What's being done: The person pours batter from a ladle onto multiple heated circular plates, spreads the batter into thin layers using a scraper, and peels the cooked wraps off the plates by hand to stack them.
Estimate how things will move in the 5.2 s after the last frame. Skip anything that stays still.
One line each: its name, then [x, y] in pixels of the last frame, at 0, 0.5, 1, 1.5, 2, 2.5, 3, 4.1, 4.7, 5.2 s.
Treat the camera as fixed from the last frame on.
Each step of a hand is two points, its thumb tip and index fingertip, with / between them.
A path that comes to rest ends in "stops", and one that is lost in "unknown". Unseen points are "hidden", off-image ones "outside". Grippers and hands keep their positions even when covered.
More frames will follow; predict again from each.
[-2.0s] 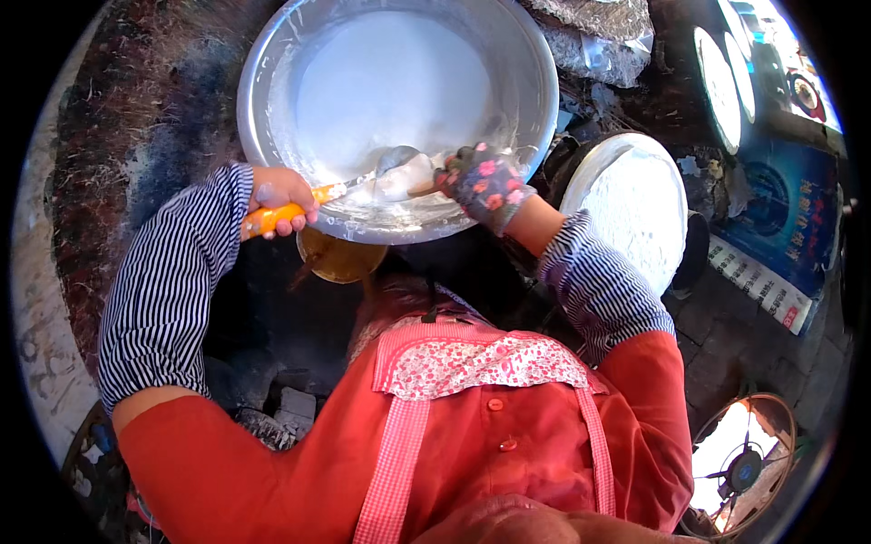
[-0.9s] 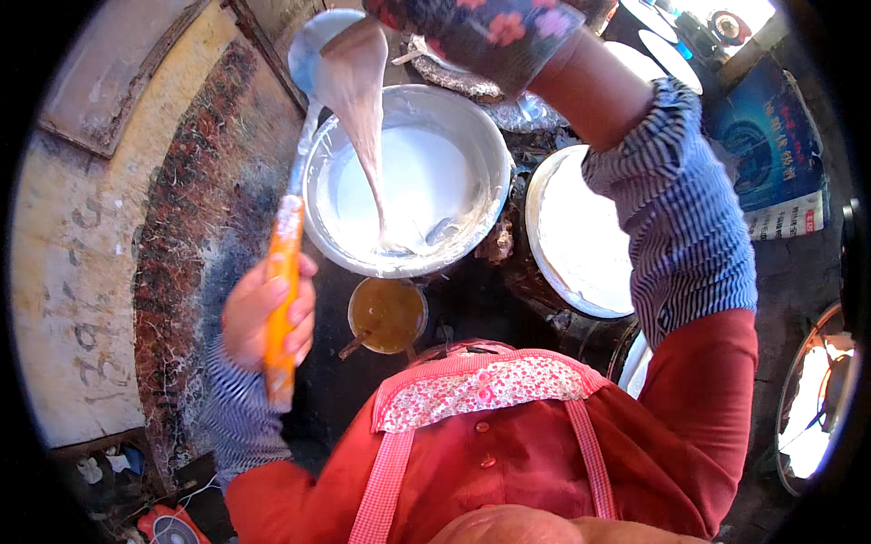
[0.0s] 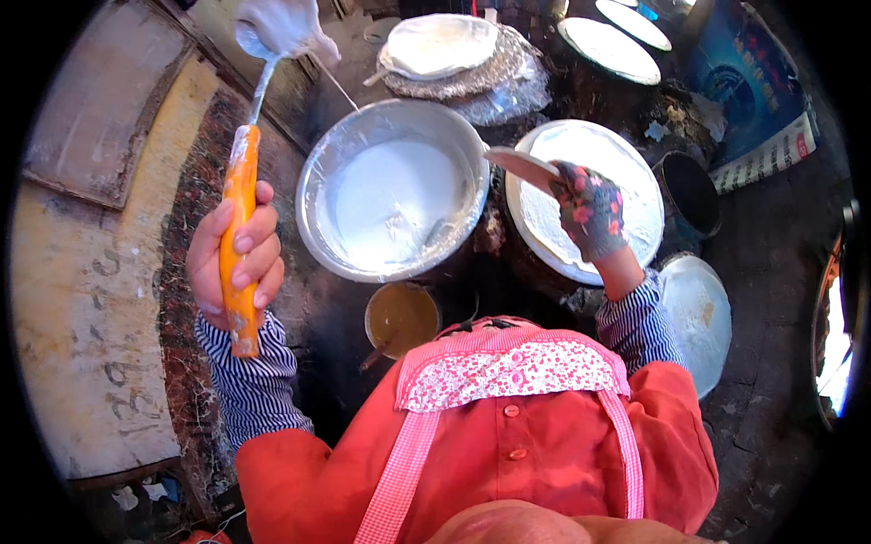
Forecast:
metal ladle with orange handle: [249, 133] [385, 220] [363, 216] [369, 228] [662, 457] [670, 489] [687, 464] [724, 425] [730, 354] [720, 349]
half-moon wooden scraper: [525, 170] [534, 213] [523, 208] [578, 289] [601, 523] outside [637, 525] [691, 487] [705, 475] [707, 461]
left hand: [223, 201]/[263, 187] [372, 233]/[388, 238] [353, 242]/[369, 243] [339, 259]/[360, 265] [638, 457]/[628, 456] [656, 485]/[656, 475] [681, 446]/[693, 445] [698, 436]/[701, 431] [703, 379]/[701, 373] [694, 377]/[693, 370]
right hand: [561, 188]/[554, 169] [562, 224]/[560, 207] [553, 226]/[546, 206] [590, 315]/[593, 311] [593, 527]/[601, 531] outside [634, 534]/[628, 537] [682, 494]/[681, 498] [698, 479]/[700, 481] [699, 470]/[699, 472]

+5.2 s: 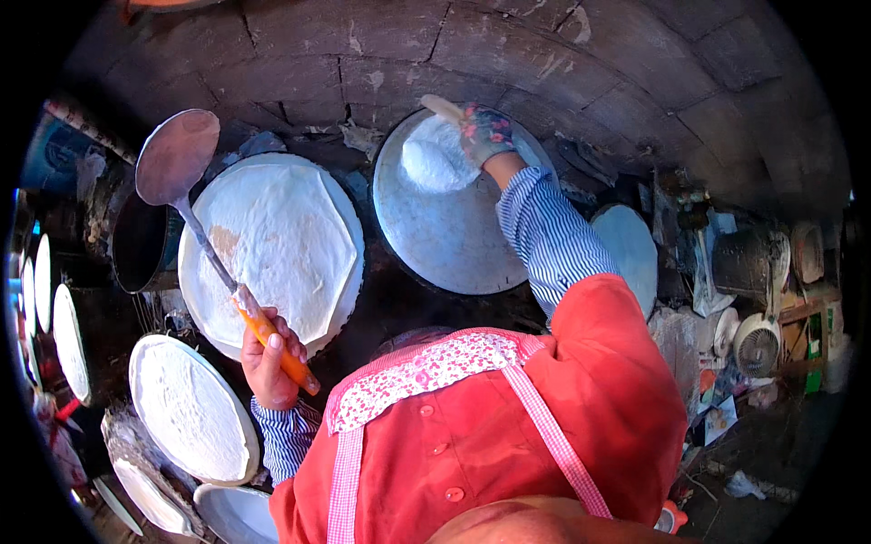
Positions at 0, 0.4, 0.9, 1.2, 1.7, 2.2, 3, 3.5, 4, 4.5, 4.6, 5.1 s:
metal ladle with orange handle: [229, 282] [249, 328] [286, 381] [300, 391] [318, 390] [338, 400] [332, 355] [331, 340] [311, 329] [308, 287] [311, 281] [369, 258]
half-moon wooden scraper: [448, 112] [439, 190] [461, 248] [423, 247] [453, 269] [537, 225] [490, 228] [509, 163] [545, 143] [500, 171] [491, 158] [480, 195]
left hand: [274, 337]/[272, 311] [303, 373]/[296, 346] [352, 410]/[336, 386] [366, 416]/[347, 390] [380, 413]/[361, 389] [396, 422]/[378, 398] [380, 392]/[371, 369] [382, 382]/[370, 360] [361, 371]/[354, 350] [342, 338]/[341, 319] [343, 332]/[342, 315] [384, 311]/[380, 296]
right hand: [462, 125]/[467, 118] [463, 182]/[453, 173] [488, 228]/[467, 225] [447, 219]/[426, 221] [470, 234]/[456, 243] [549, 197]/[537, 201] [519, 229]/[516, 217] [527, 165]/[521, 139] [545, 156]/[553, 148] [515, 185]/[520, 175] [508, 180]/[512, 172] [506, 189]/[503, 181]

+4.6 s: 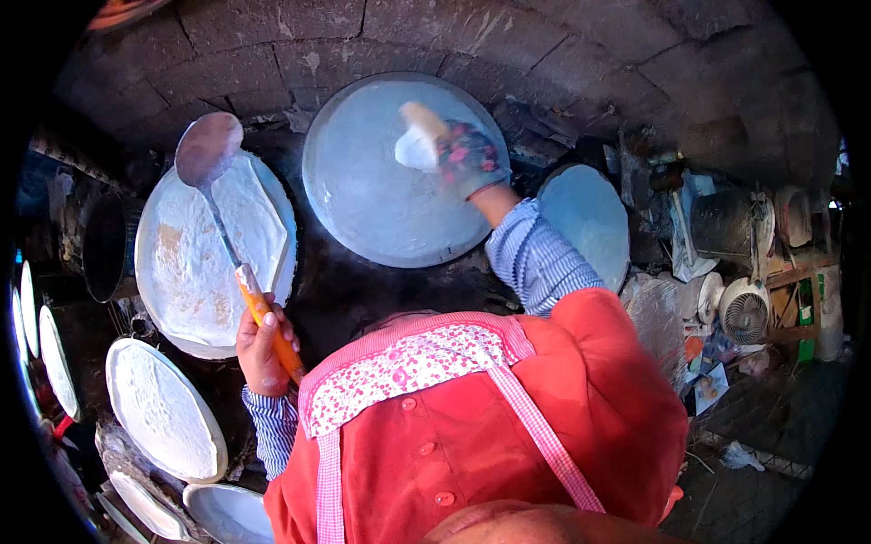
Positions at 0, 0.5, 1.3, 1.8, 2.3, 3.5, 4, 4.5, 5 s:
metal ladle with orange handle: [238, 265] [296, 237] [350, 208] [286, 328] [232, 537] [277, 510] [283, 510] [289, 509] [289, 515]
half-moon wooden scraper: [426, 125] [414, 164] [380, 81] [465, 105] [266, 186] [592, 302] [648, 367] [529, 396] [258, 395]
thin round cooked wrap: [215, 252] [215, 252] [215, 252] [215, 252] [215, 252] [440, 287] [676, 316] hidden hidden
left hand: [270, 315]/[272, 297] [313, 291]/[312, 276] [338, 244]/[358, 245] [294, 411]/[324, 377] outside/[248, 538] [253, 488]/[254, 484] [229, 439]/[233, 435] [283, 511]/[284, 506] [285, 508]/[288, 505]
right hand: [445, 146]/[451, 138] [441, 155]/[440, 147] [411, 98]/[412, 83] [465, 108]/[458, 94] [261, 153]/[247, 158] [621, 219]/[602, 180] [674, 350]/[678, 344] [633, 256]/[618, 254] [223, 403]/[245, 404]

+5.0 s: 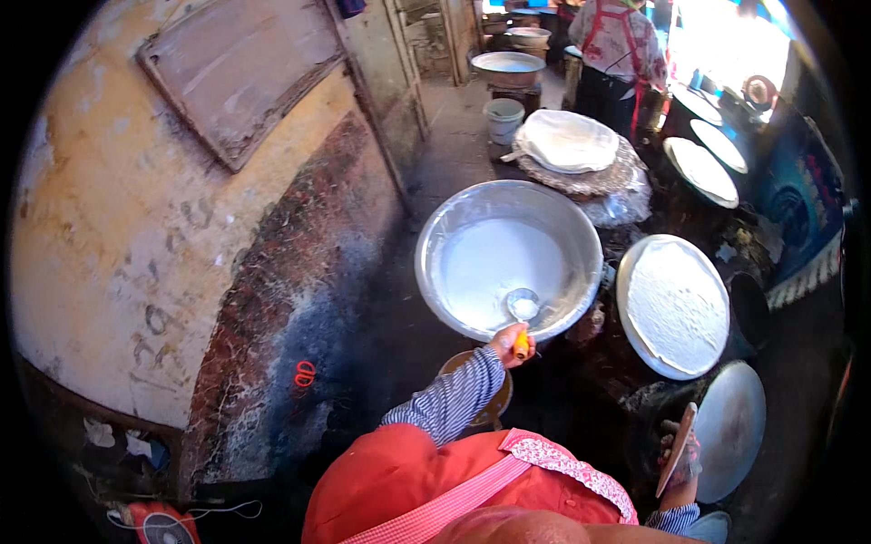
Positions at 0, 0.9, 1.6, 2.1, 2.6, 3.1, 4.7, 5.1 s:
metal ladle with orange handle: [523, 328] [493, 322] [494, 328] [501, 331] [518, 335] [553, 343] [586, 351] [508, 330]
half-moon wooden scraper: [676, 449] [686, 411] [687, 390] [673, 394] hidden hidden [648, 431] [652, 398]
left hand: [525, 326]/[527, 333] [488, 352]/[479, 332] [490, 358]/[481, 346] [507, 355]/[489, 337] [704, 497]/[727, 458] [705, 527]/[728, 503] [533, 332]/[524, 316] [478, 357]/[461, 346]
right hand: [691, 420]/[669, 425] [702, 382]/[687, 383] [706, 364]/[694, 368] [695, 375]/[681, 378] [679, 402]/[691, 377] [689, 400]/[686, 387] [673, 406]/[666, 409] [667, 400]/[667, 391]

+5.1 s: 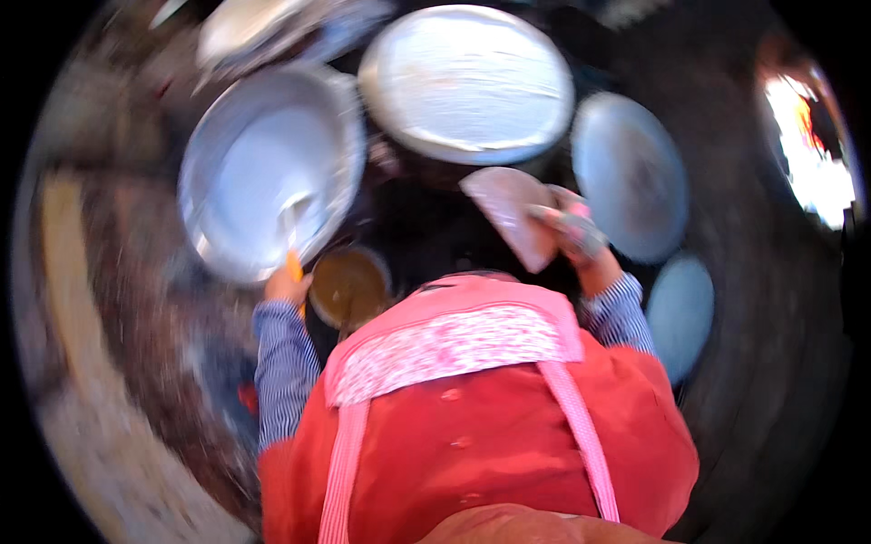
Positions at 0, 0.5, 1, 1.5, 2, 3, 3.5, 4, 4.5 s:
metal ladle with orange handle: [293, 254] [268, 221] [307, 222] [265, 261] [246, 243] [268, 198] [248, 236] [271, 225] [91, 243]
half-moon wooden scraper: [513, 215] [513, 161] [519, 139] [508, 120] [480, 117] [438, 122] [369, 128] [343, 156] [147, 109]
left hand: [310, 279]/[292, 279] [278, 254]/[271, 261] [316, 241]/[320, 259] [285, 262]/[287, 282] [276, 254]/[275, 263] [299, 235]/[295, 245] [273, 273]/[271, 288] [304, 246]/[319, 259] [157, 299]/[193, 284]
right hand: [535, 212]/[531, 195] [536, 155]/[528, 141] [536, 133]/[526, 123] [526, 117]/[520, 103] [503, 110]/[498, 97] [461, 108]/[453, 94] [394, 116]/[374, 101] [341, 184]/[343, 181] [156, 92]/[148, 98]

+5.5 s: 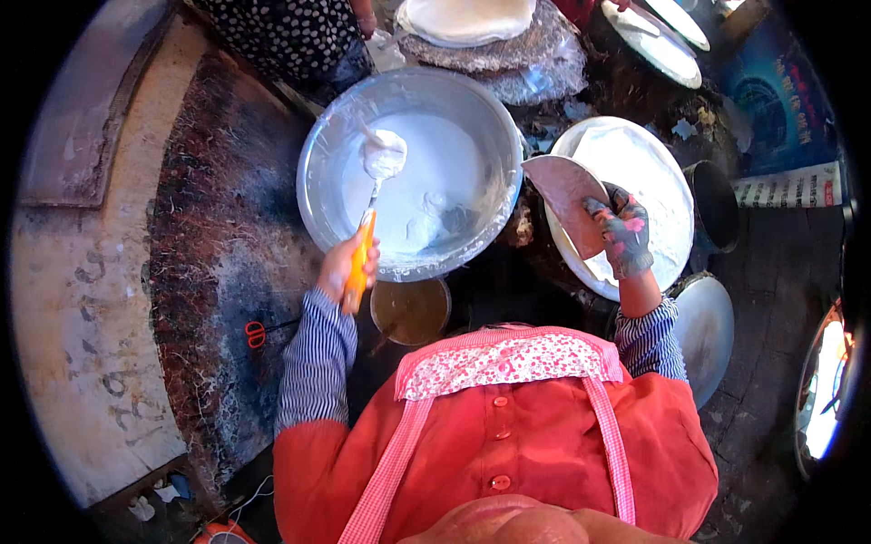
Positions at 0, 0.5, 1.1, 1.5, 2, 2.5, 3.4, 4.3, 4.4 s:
metal ladle with orange handle: [370, 214] [355, 229] [708, 337] [707, 358] [709, 321] [703, 303] [699, 298] [671, 198] [671, 199]
half-moon wooden scraper: [568, 201] [590, 265] [670, 435] [657, 457] [705, 394] [729, 354] [729, 322] [720, 316] [723, 304]
left hand: [359, 237]/[375, 245] [326, 254]/[347, 262] [691, 350]/[680, 346] [688, 365]/[687, 361] [688, 309]/[705, 307] [677, 300]/[696, 290] [668, 316]/[681, 297] [651, 239]/[655, 223] [652, 241]/[656, 224]
right hand: [593, 211]/[590, 187] [612, 264]/[606, 254] [675, 449]/[675, 440] [657, 469]/[663, 462] [706, 397]/[706, 400] [725, 359]/[726, 359] [726, 334]/[725, 333] [715, 335]/[720, 323] [720, 325]/[724, 314]

